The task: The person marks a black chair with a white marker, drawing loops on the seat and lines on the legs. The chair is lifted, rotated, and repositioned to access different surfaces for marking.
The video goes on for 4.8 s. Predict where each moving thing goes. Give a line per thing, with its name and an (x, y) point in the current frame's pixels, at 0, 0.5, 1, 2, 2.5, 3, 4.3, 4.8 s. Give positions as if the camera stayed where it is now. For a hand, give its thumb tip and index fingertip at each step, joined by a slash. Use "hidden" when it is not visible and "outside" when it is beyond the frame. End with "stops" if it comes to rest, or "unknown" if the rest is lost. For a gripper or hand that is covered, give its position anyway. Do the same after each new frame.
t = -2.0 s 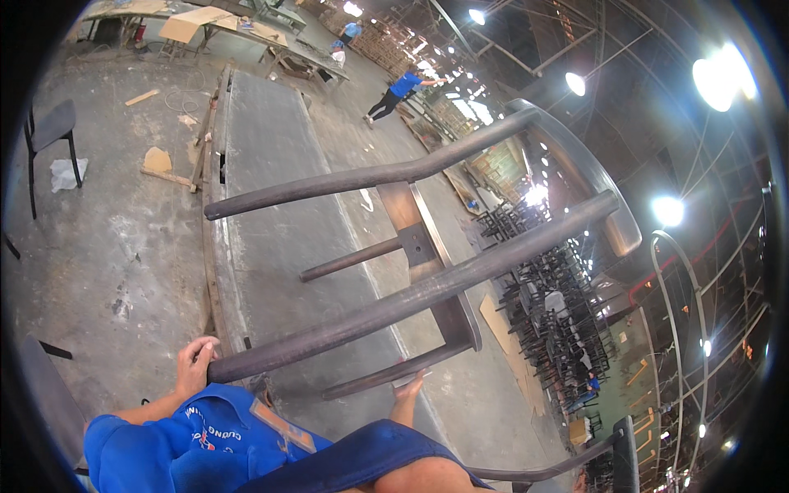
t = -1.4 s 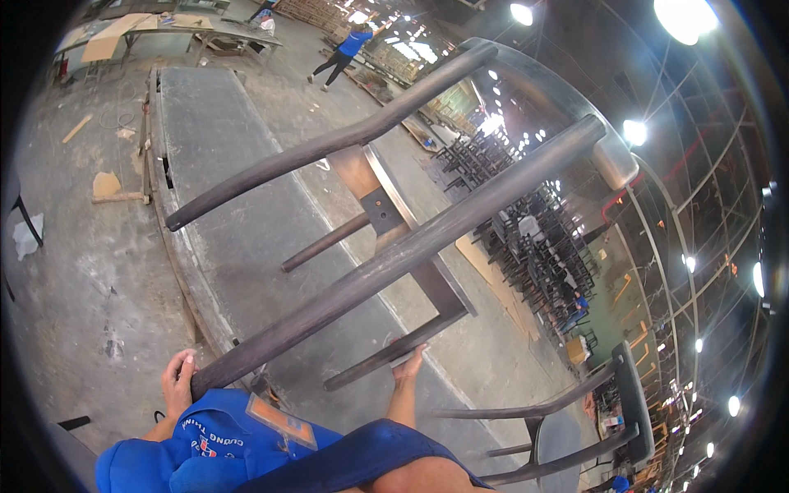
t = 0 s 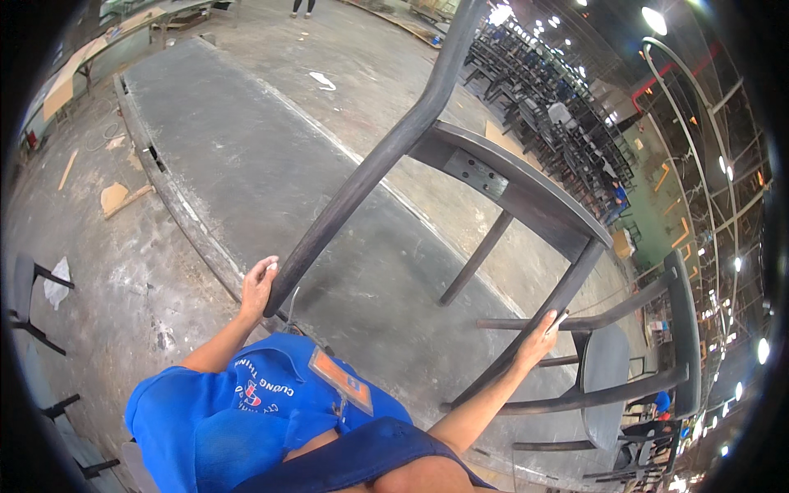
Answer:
black wooden chair: (499, 185) (495, 174) (498, 172) (502, 162) (494, 162) (499, 165) (484, 162) (490, 160)
white chalk marker: (271, 266) (353, 150) (399, 101) (270, 205) (218, 297) (228, 296) hidden hidden
folded white sandpaper: (557, 322) (562, 317) (558, 328) (552, 287) (553, 267) (549, 268) (589, 223) (584, 259)
left hand: (275, 266)/(276, 259) (369, 163)/(366, 142) (414, 108)/(414, 95) (292, 217)/(275, 195) (229, 295)/(217, 285) (238, 294)/(226, 281) (271, 206)/(260, 193) (265, 214)/(257, 198)
right hand: (550, 314)/(555, 314) (557, 308)/(545, 315) (554, 319)/(539, 324) (549, 279)/(542, 284) (549, 261)/(539, 269) (543, 264)/(534, 271) (574, 211)/(570, 212) (576, 251)/(591, 247)

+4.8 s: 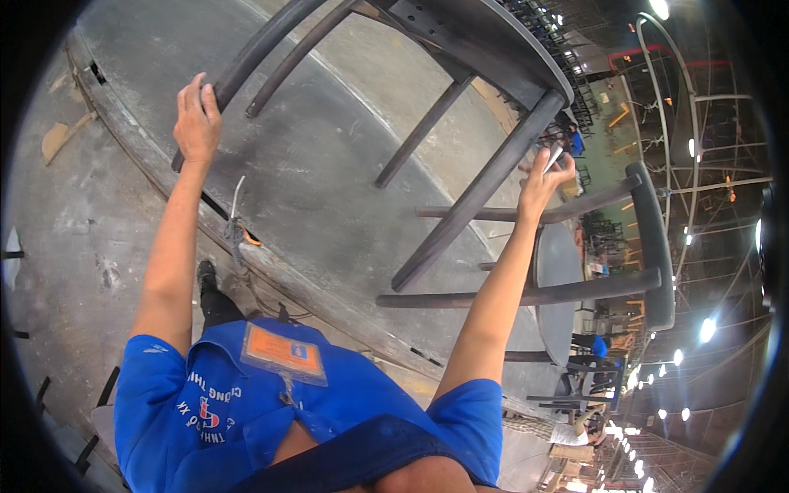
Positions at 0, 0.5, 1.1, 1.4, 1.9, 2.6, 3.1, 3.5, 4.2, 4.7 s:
black wooden chair: (462, 43) (454, 45) (443, 46) (444, 42) (446, 38) (450, 35) (456, 50) (453, 48) (445, 32) outside
folded white sandpaper: (551, 159) (498, 178) (545, 129) (550, 126) (529, 133) (545, 106) (525, 119) (472, 174) (400, 239) (405, 277)
left hand: (208, 87)/(201, 74) (196, 107)/(195, 91) (190, 116)/(194, 100) (190, 112)/(194, 96) (190, 103)/(192, 87) (190, 94)/(191, 80) (189, 88)/(191, 74) (196, 77)/(198, 62) (210, 57)/(204, 42) (210, 55)/(203, 41)
right hand: (544, 147)/(558, 150) (518, 191)/(511, 160) (551, 164)/(538, 123) (551, 162)/(542, 119) (536, 164)/(533, 121) (536, 146)/(543, 106) (526, 147)/(521, 110) (489, 199)/(470, 165) (420, 234)/(400, 217) (420, 278)/(412, 262)

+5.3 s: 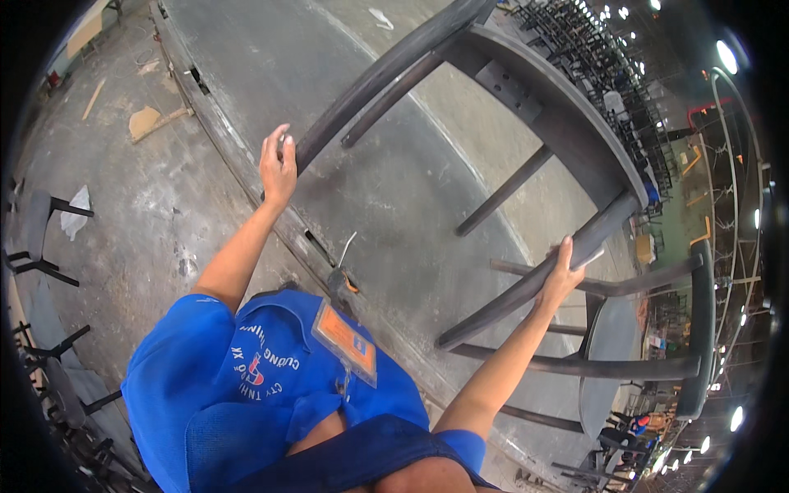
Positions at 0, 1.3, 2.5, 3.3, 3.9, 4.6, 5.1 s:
black wooden chair: (536, 111) (490, 170) (461, 186) (451, 187) (428, 166) (463, 188) (453, 179)
white chalk marker: (282, 138) outside outside (227, 9) hidden hidden hidden
left hand: (290, 138)/(285, 124) outside (249, 6)/outside (230, 7)/outside outside unknown
right hand: (566, 238)/(565, 240) (460, 298)/(489, 298) (409, 309)/(443, 297) (402, 313)/(435, 301) (391, 307)/(424, 291) (393, 312)/(419, 292) (392, 316)/(422, 293)

